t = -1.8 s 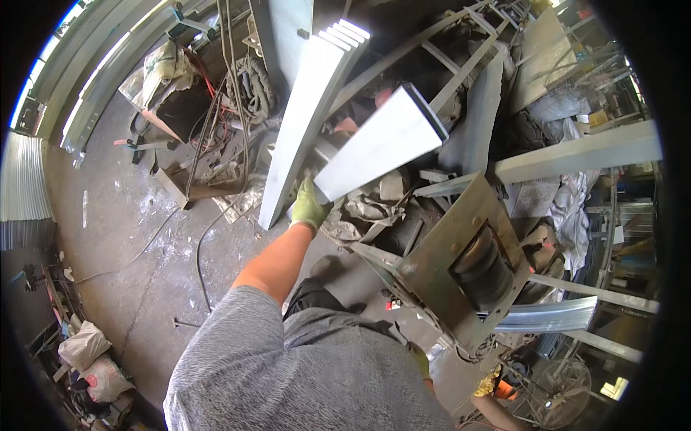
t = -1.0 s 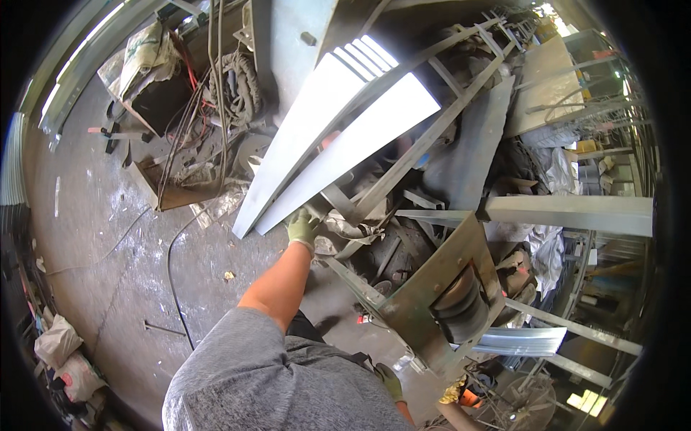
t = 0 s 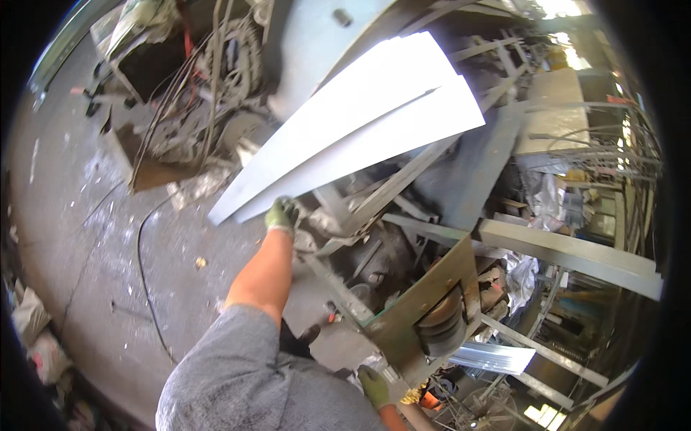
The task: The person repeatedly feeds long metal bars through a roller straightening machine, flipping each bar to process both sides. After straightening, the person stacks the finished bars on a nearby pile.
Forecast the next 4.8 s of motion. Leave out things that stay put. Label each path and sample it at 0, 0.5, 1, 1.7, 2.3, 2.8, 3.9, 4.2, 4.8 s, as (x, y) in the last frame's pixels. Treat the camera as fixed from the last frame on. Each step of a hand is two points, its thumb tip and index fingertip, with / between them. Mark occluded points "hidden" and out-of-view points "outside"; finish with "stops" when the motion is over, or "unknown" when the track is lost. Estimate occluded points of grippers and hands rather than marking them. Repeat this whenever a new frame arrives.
long flat silver metal bar: hidden hidden hidden hidden hidden (469, 356) (479, 370) (467, 410) (391, 408)
left hand: (274, 196)/(282, 198) (284, 194)/(284, 193) (239, 297)/(231, 295) (263, 296)/(257, 281) (288, 295)/(282, 285) (270, 337)/(261, 332) (277, 368)/(270, 360) (317, 379)/(308, 361) (261, 394)/(264, 391)
right hand: (360, 371)/(361, 368) (361, 371)/(360, 366) (351, 371)/(351, 365) (314, 389)/(310, 386) (382, 384)/(382, 382) (458, 359)/(463, 363) (477, 374)/(484, 376) (473, 411)/(478, 408) (465, 418)/(467, 397)

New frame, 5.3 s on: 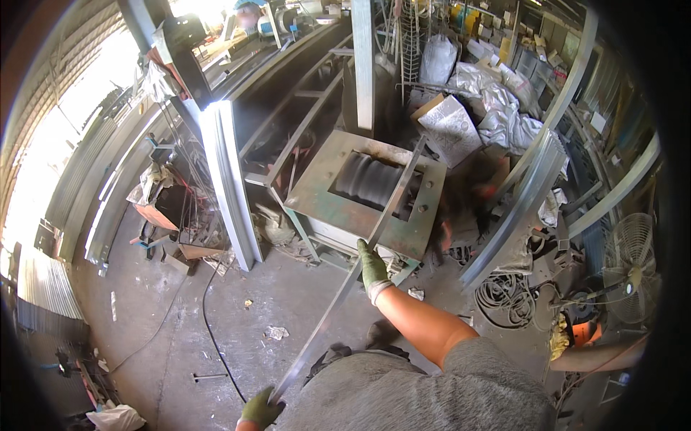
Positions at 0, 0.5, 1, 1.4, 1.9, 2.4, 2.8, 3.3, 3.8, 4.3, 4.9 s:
long flat silver metal bar: (354, 275) (359, 261) (363, 252) (355, 270) (342, 295) (341, 294) (361, 254) (392, 182) (407, 144) (405, 155) (367, 268)
left hand: (280, 403)/(271, 390) (288, 400)/(286, 396) (300, 394)/(290, 394) (288, 411)/(284, 402) (268, 421)/(267, 417) (270, 420)/(267, 416) (301, 379)/(294, 382) (352, 286)/(338, 297) (384, 213)/(371, 215) (375, 242)/(362, 250) (298, 396)/(293, 394)
right hand: (360, 240)/(357, 245) (368, 221)/(362, 234) (365, 220)/(363, 236) (358, 240)/(359, 252) (334, 281)/(342, 288) (326, 294)/(337, 297) (365, 221)/(368, 241) (411, 316)/(405, 329) (437, 333)/(435, 343) (419, 333)/(418, 341) (354, 297)/(350, 301)

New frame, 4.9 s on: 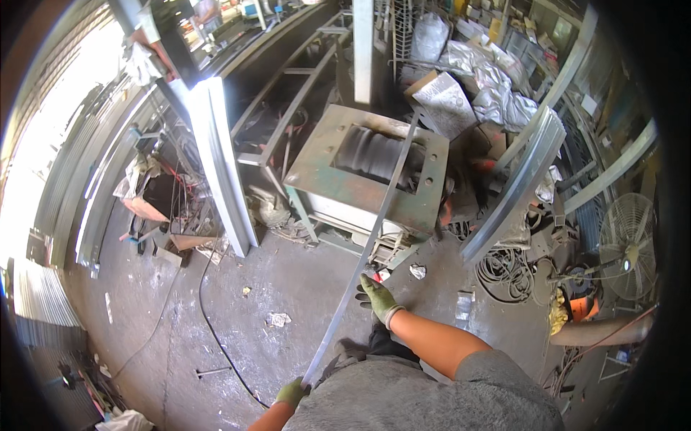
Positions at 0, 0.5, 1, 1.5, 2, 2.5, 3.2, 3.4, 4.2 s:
long flat silver metal bar: (370, 246) (356, 276) (360, 228) (374, 196) (367, 221) (354, 257) (350, 286) (345, 297) (359, 248)
left hand: (309, 385)/(303, 383) (298, 404)/(293, 395) (318, 345)/(312, 344) (336, 287)/(325, 301) (327, 318)/(320, 329) (312, 357)/(308, 366) (297, 392)/(296, 399) (293, 402)/(291, 408) (316, 355)/(306, 360)
right hand: (363, 276)/(357, 280) (339, 287)/(354, 277) (353, 196)/(371, 183) (373, 159)/(384, 151) (367, 180)/(377, 167) (353, 223)/(363, 206) (334, 278)/(346, 259) (327, 294)/(341, 274) (349, 225)/(364, 205)

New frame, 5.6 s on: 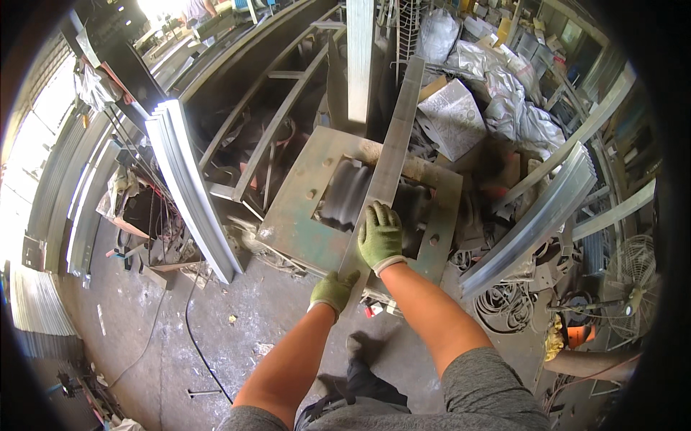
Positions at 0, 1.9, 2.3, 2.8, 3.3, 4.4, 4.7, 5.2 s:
long flat silver metal bar: (387, 178) (385, 175) (377, 226) (371, 259) (349, 311) (365, 255) (363, 252) (357, 278)
left hand: (362, 271)/(343, 277) (364, 259)/(346, 267) (350, 314)/(332, 321) (337, 356)/(323, 360) (300, 407)/(296, 409) (322, 382)/(308, 363) (308, 381)/(306, 365) (308, 402)/(306, 393)
right hand: (363, 224)/(369, 206) (368, 207)/(372, 200) (371, 197)/(380, 183) (361, 240)/(369, 222) (325, 333)/(334, 316) (343, 285)/(348, 285) (347, 258)/(364, 251) (343, 286)/(353, 287)

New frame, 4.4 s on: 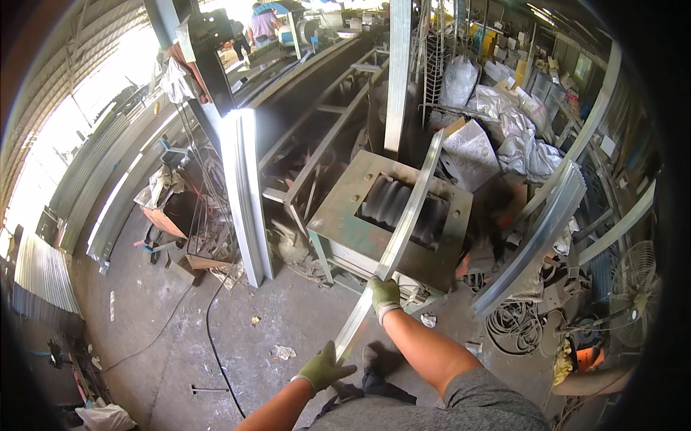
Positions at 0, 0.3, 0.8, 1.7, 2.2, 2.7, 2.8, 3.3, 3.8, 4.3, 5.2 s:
long flat silver metal bar: (393, 253) (391, 251) (385, 272) (353, 326) (373, 267) (408, 192) (411, 180) (424, 158) (411, 203) (372, 302) (382, 273)
left hand: (345, 365)/(333, 350) (331, 366)/(329, 353) (327, 390)/(324, 383) outside (305, 394)/(299, 391) (366, 287)/(352, 295) (374, 267)/(360, 276) (395, 231)/(388, 232) (364, 310)/(355, 316) (298, 426)/(293, 421) (320, 373)/(314, 379)
right hand: (372, 279)/(375, 283) (378, 255)/(392, 253) (373, 279)/(380, 283) (307, 374)/(327, 374) (348, 293)/(364, 295) (412, 340)/(413, 350) (425, 367)/(428, 377) (429, 356)/(427, 361) (398, 345)/(396, 352) (362, 323)/(364, 324) (381, 239)/(392, 229)

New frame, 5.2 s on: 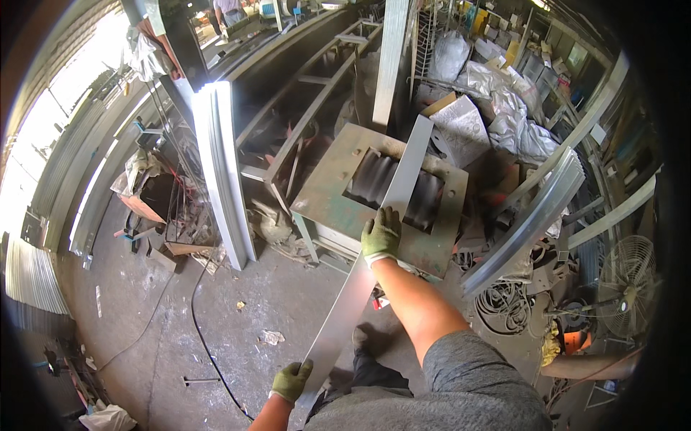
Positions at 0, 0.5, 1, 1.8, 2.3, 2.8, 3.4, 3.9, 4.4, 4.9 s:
long flat silver metal bar: (373, 256) (382, 241) (371, 269) (354, 313) (347, 330) (360, 290) (397, 201) (411, 169) stops
left hand: (312, 364)/(306, 370) (333, 337)/(325, 347) (315, 373)/(311, 379) (291, 416)/(291, 417) outside (303, 400)/(295, 399) (355, 295)/(343, 302) (389, 224)/(374, 234) (392, 228)/(378, 238) (399, 221)/(387, 233)
right hand: (371, 220)/(382, 208) (386, 194)/(395, 184) (371, 233)/(383, 216) (340, 308)/(353, 291) (316, 349)/(335, 328) (347, 280)/(365, 258) (389, 219)/(395, 205) (400, 199)/(404, 190) (403, 180)/(408, 171) (410, 174)/(416, 166)

